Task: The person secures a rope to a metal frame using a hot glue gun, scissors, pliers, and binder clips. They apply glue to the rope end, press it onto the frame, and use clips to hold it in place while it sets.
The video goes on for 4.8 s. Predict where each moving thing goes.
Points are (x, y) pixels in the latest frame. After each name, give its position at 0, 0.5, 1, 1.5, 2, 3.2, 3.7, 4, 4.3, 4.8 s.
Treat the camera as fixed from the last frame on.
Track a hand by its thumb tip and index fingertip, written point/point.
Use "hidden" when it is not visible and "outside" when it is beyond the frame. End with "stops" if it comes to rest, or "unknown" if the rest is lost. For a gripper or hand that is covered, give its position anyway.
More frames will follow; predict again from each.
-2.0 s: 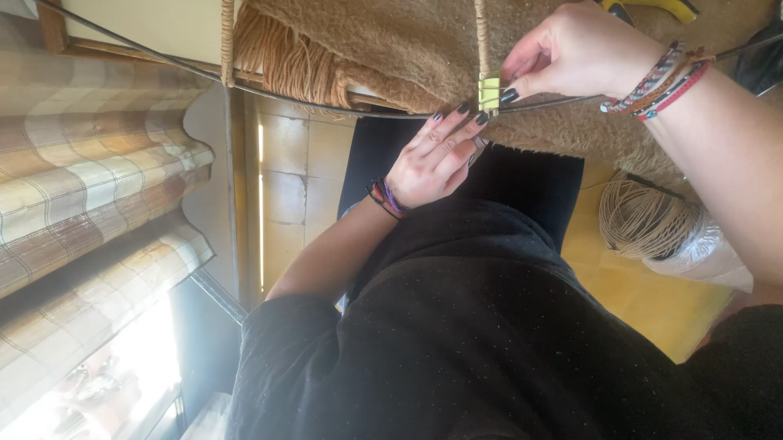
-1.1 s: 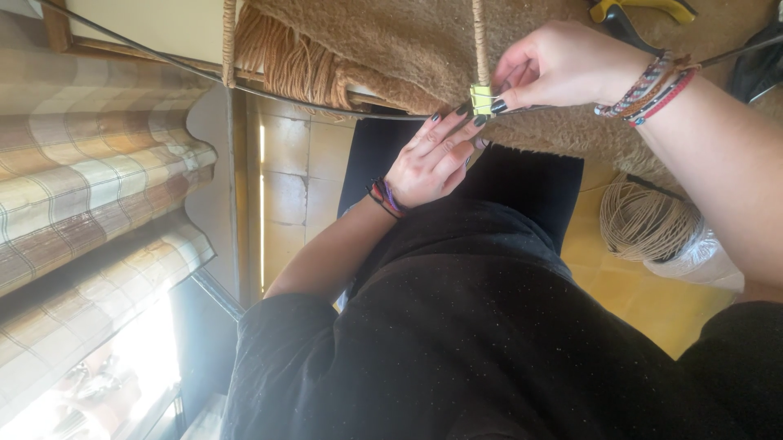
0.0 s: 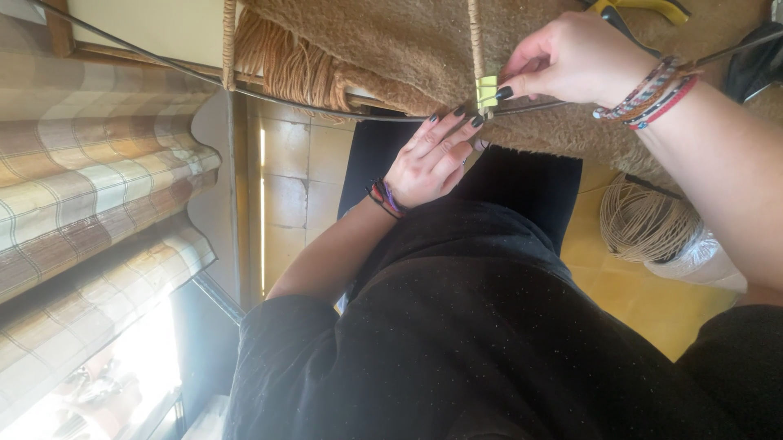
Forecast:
yellow-green binder clip: (487, 92) (503, 87) (492, 98) (483, 100) (484, 98) (488, 100) (488, 100) (488, 100) (476, 107) (350, 98)
round metal frame with rope-wrapped spokes: (477, 55) (477, 58) (476, 59) (477, 59) (478, 59) outside outside outside outside outside
black binder clip: hidden hidden hidden hidden hidden hidden hidden outside outside (659, 52)
left hand: (464, 152)/(471, 148) (463, 153)/(471, 149) (464, 153)/(469, 150) (463, 151)/(468, 149) (464, 152)/(470, 146) (438, 137)/(432, 132) outside outside outside outside
right hand: (503, 89)/(507, 86) (519, 94)/(525, 86) (508, 96)/(510, 89) (500, 100)/(502, 89) (503, 91)/(497, 86) (698, 9)/(698, 26) outside unknown

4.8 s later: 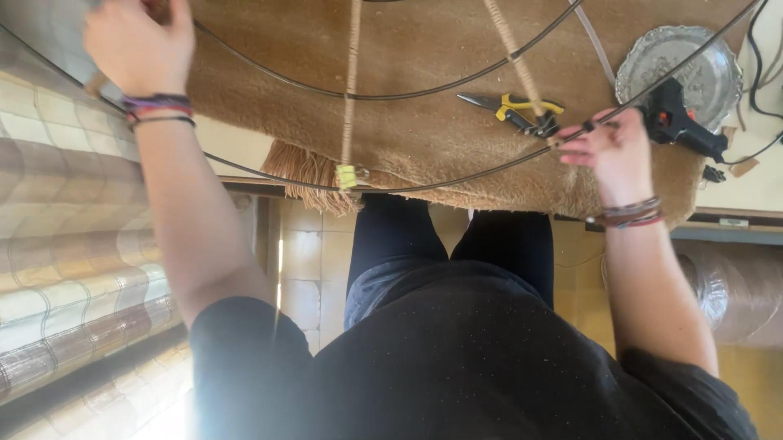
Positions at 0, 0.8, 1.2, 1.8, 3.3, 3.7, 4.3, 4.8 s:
yellow-green binder clip: (347, 177) (305, 164) (287, 158) stops
round metal frame with rope-wrapped spokes: (404, 95) (459, 90) (460, 86) (461, 91) (443, 95) (448, 94) (453, 95) (459, 95)
black binder clip: (546, 125) (477, 153) (477, 153) hidden (740, 167) hidden hidden hidden
black-handled scissors: (622, 147) (622, 147) (622, 147) (622, 147) (622, 147) (614, 155) (633, 179) (575, 163)
left hand: outside/(158, 18) (327, 74)/(337, 59) (483, 178)/(470, 175) (483, 170)/(461, 191) (480, 174)/(461, 180) (478, 175)/(460, 175) stops
right hand: (589, 133)/(596, 119) (514, 164)/(514, 176) (507, 162)/(515, 170) (437, 165)/(466, 164) (745, 175)/(753, 154) (611, 192)/(619, 191) (675, 168)/(677, 168) (583, 189)/(591, 176)

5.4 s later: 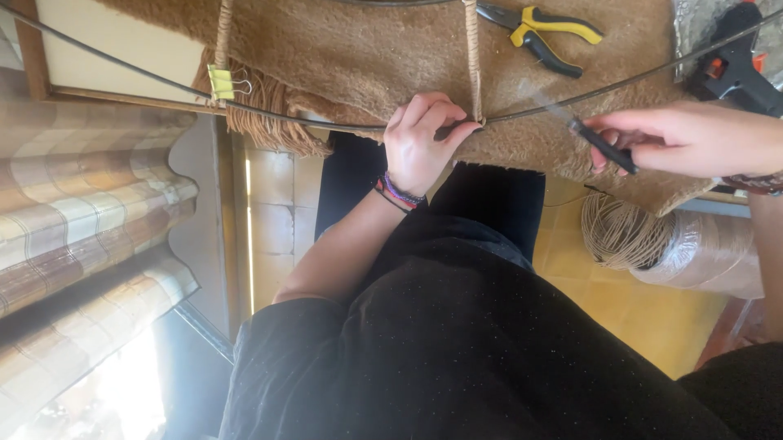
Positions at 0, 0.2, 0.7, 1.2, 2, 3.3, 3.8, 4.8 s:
round metal frame with rope-wrapped spokes: (473, 51) (474, 55) (473, 59) (475, 59) (478, 59) (478, 29) outside outside
black-handled scissors: (580, 127) (570, 135) (547, 126) (519, 121) (505, 118) (545, 104) outside (633, 5)
right hand: (627, 153)/(590, 162) (601, 167)/(596, 141) (571, 167)/(570, 136) (539, 156)/(553, 128) (519, 142)/(548, 128) (565, 141)/(562, 108) (610, 3)/outside outside

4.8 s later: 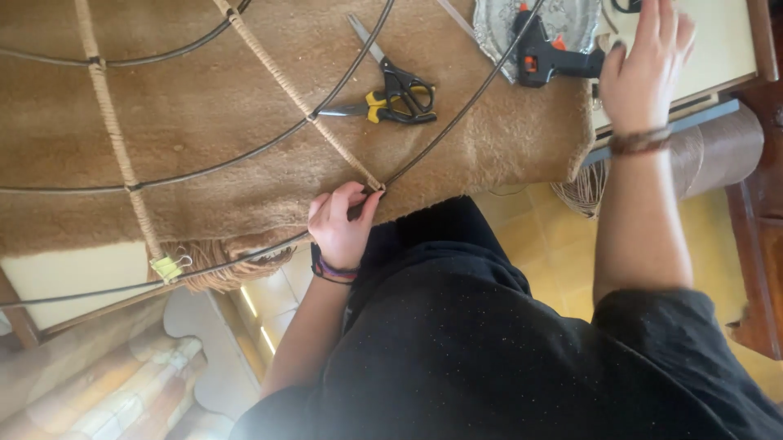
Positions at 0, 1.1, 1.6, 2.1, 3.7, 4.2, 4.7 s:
round metal frame with rope-wrapped spokes: (312, 116) (328, 131) (339, 147) (346, 153) (346, 149) (349, 148) (337, 133)
yellow and black pliers: (374, 109) (403, 95) (421, 142) (415, 150) (414, 145) (417, 117) (420, 86)
right hand: (628, 51)/(641, 1) (437, 82)/(434, 74) (446, 117)/(432, 111) (421, 126)/(430, 124) (427, 125)/(423, 117) unknown

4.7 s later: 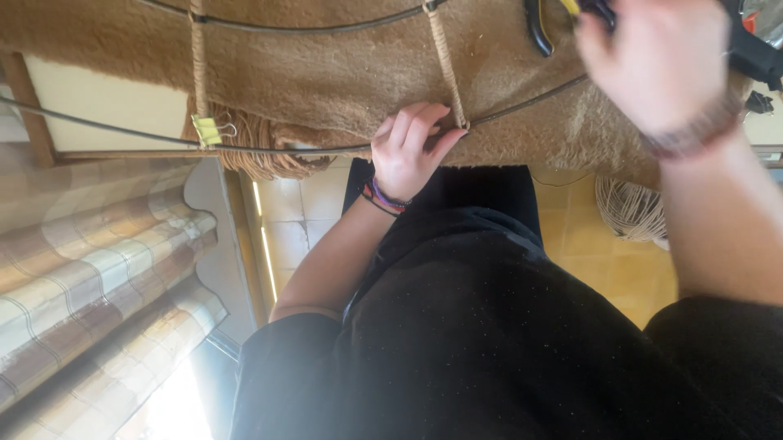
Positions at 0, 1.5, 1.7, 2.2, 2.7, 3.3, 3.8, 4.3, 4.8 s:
round metal frame with rope-wrapped spokes: (439, 43) (433, 44) (439, 58) (444, 58) (443, 57) (441, 52) (440, 43) stops
black hot glue gun with orange trigger: (749, 49) hidden (678, 96) (513, 59) (510, 58) (509, 61) (503, 65) stops
left hand: (464, 127)/(444, 115) (458, 127)/(445, 110) (460, 121)/(446, 116) (456, 120)/(454, 128) (464, 121)/(448, 122) (453, 116)/(459, 133) stops

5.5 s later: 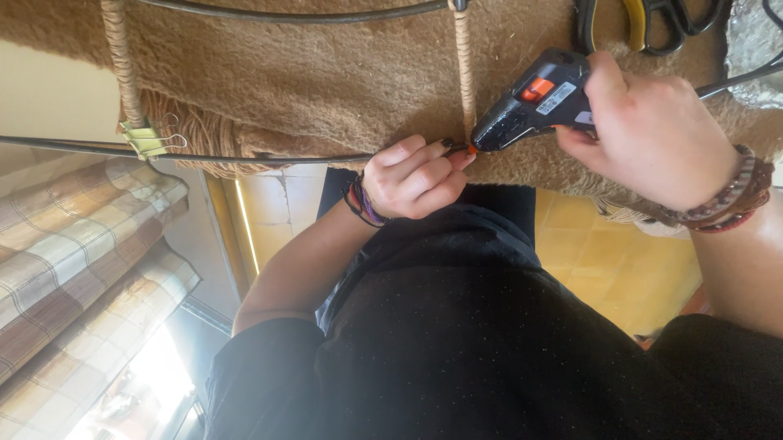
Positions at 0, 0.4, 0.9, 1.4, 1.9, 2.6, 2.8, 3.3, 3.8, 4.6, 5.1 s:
round metal frame with rope-wrapped spokes: (464, 55) (464, 55) (462, 55) (461, 52) (450, 49) (450, 48) (455, 70) (459, 85) (463, 97) (463, 96) (460, 87)
black hot glue gun with orange trigger: (547, 98) (549, 97) (552, 97) (576, 93) outside (780, 127) stops
left hand: (465, 150)/(453, 173) (467, 151)/(448, 173) (467, 151)/(449, 170) (473, 149)/(454, 155) (470, 151)/(436, 163) (472, 151)/(436, 152) (473, 152)/(445, 146) (463, 158)/(441, 169) (462, 157)/(441, 163) (463, 153)/(447, 151) (462, 136)/(467, 121)
right hand: (558, 131)/(595, 62) (559, 130)/(597, 68) (563, 131)/(602, 59) (576, 123)/(614, 72) outside (654, 179)/(682, 132) (515, 181)/(489, 166) (508, 186)/(472, 164) (501, 183)/(474, 161) (507, 179)/(476, 156) (508, 175)/(473, 152)

